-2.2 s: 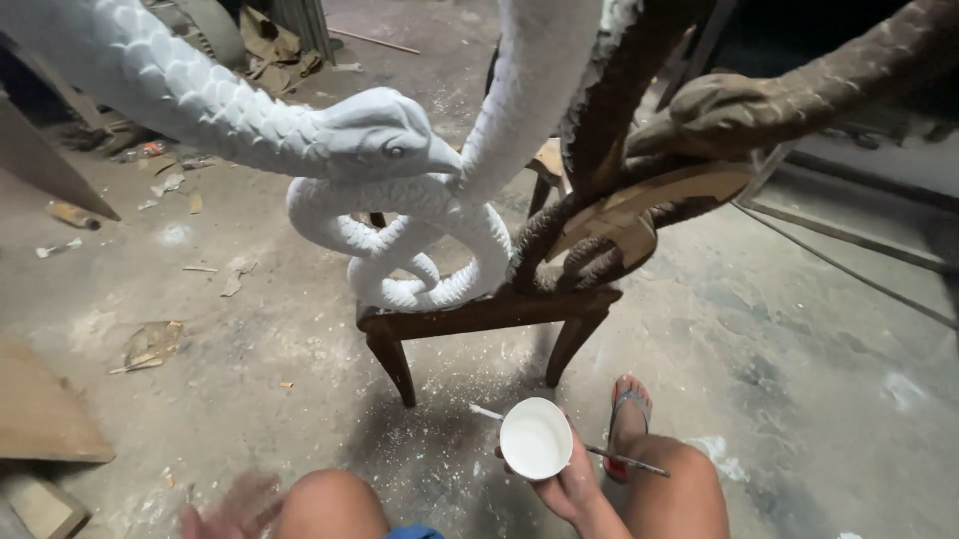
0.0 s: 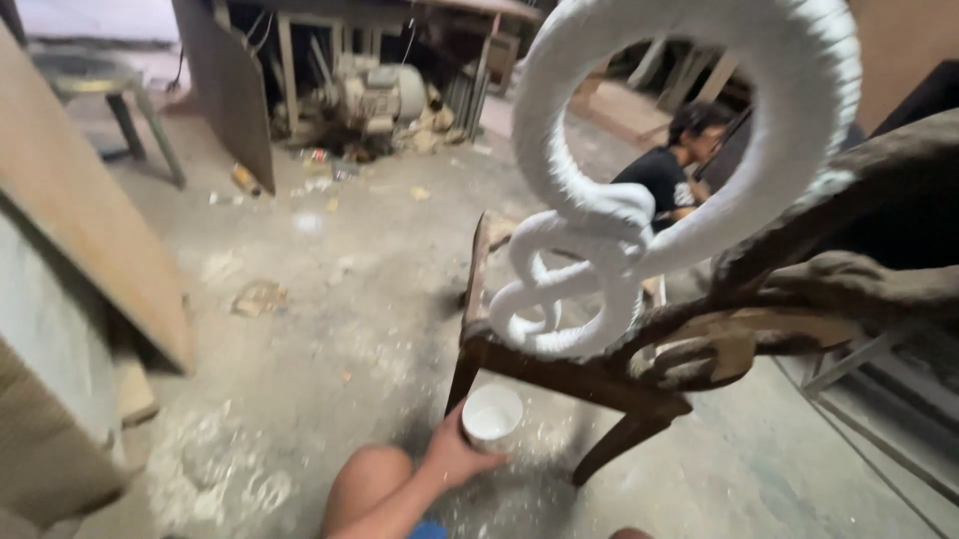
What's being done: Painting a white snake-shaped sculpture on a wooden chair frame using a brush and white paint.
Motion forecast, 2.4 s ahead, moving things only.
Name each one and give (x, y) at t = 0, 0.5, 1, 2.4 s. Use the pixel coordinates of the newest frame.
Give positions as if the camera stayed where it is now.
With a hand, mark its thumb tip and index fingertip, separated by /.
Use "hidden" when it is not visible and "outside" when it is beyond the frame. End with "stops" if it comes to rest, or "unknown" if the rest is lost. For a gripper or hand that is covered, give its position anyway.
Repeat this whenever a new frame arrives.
white paper paint cup: (491, 418) (493, 432) (499, 426) (513, 444)
left hand: (502, 462)/(479, 400) (516, 475)/(484, 416) (518, 478)/(492, 415) (514, 476)/(504, 416)

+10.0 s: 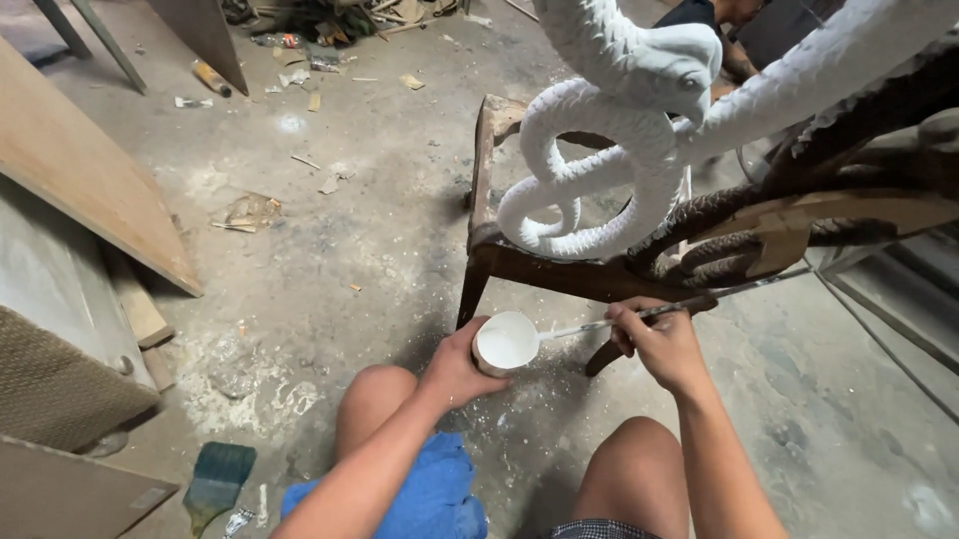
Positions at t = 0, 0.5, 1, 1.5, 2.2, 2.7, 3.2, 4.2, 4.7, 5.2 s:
long thin paintbrush: (674, 305) outside outside outside outside outside outside outside outside outside
right hand: (612, 307)/(607, 322) (929, 271)/(914, 260) outside outside outside outside outside outside outside outside

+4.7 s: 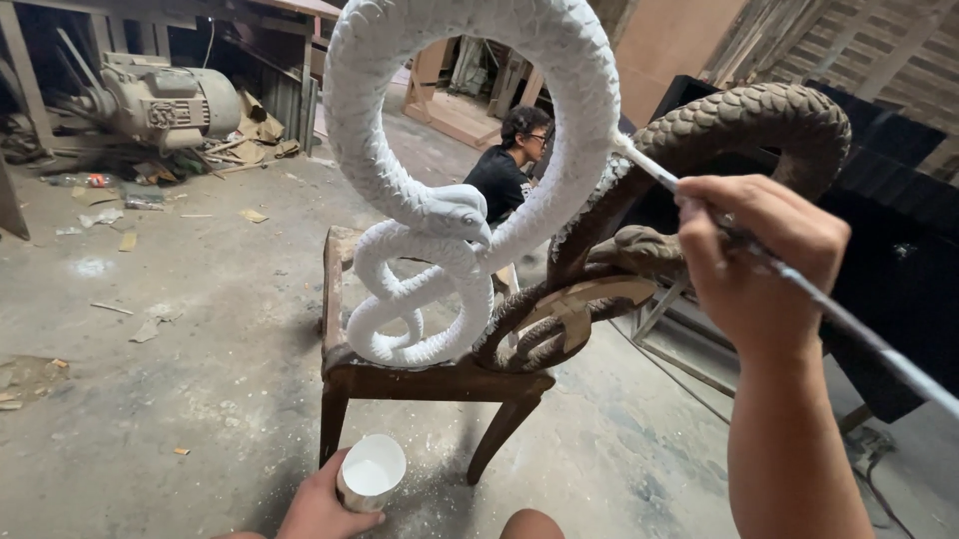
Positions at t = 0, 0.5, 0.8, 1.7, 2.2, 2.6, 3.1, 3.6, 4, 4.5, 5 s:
long thin paintbrush: (773, 264) (772, 268) (777, 266) (757, 303) (770, 306) (783, 291) (761, 328) (736, 347) (733, 280) (699, 321) (681, 330)
right hand: (696, 202)/(681, 177) (696, 198)/(688, 172) (701, 196)/(688, 174) (692, 225)/(688, 198) (695, 225)/(689, 200) (708, 231)/(703, 205) (672, 237)/(664, 216) (662, 255)/(656, 231) (664, 174)/(662, 150) (637, 218)/(627, 199) (631, 237)/(621, 220)

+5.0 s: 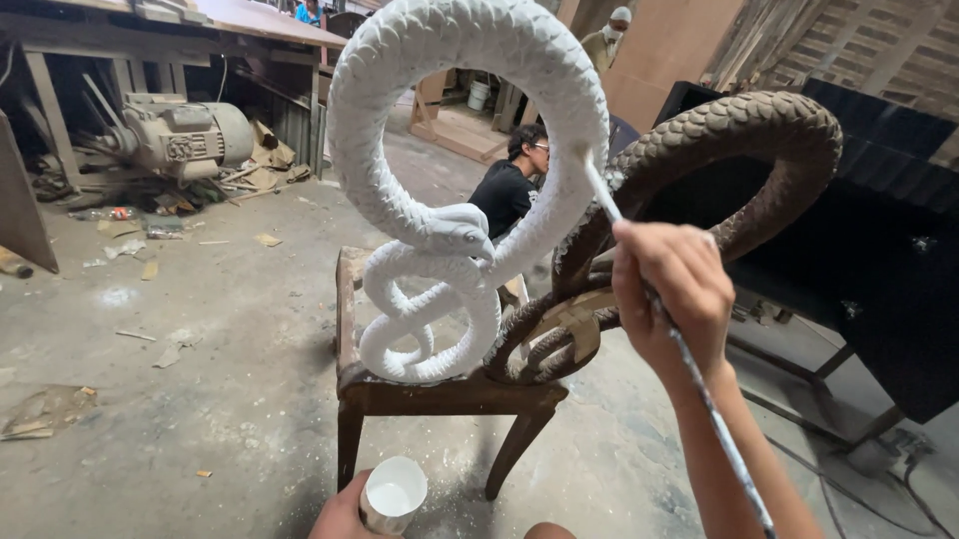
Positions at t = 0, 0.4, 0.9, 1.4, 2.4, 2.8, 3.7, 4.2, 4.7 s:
long thin paintbrush: (674, 332) (674, 344) (702, 338) (634, 421) (527, 472) (583, 439) (507, 240) (517, 238) (513, 225)
right hand: (621, 246)/(610, 230) (628, 267)/(623, 252) (636, 253)/(625, 239) (569, 376)/(562, 359) (470, 486)/(461, 485) (510, 442)/(500, 434) (504, 214)/(491, 188) (497, 214)/(491, 191) (508, 203)/(496, 174)

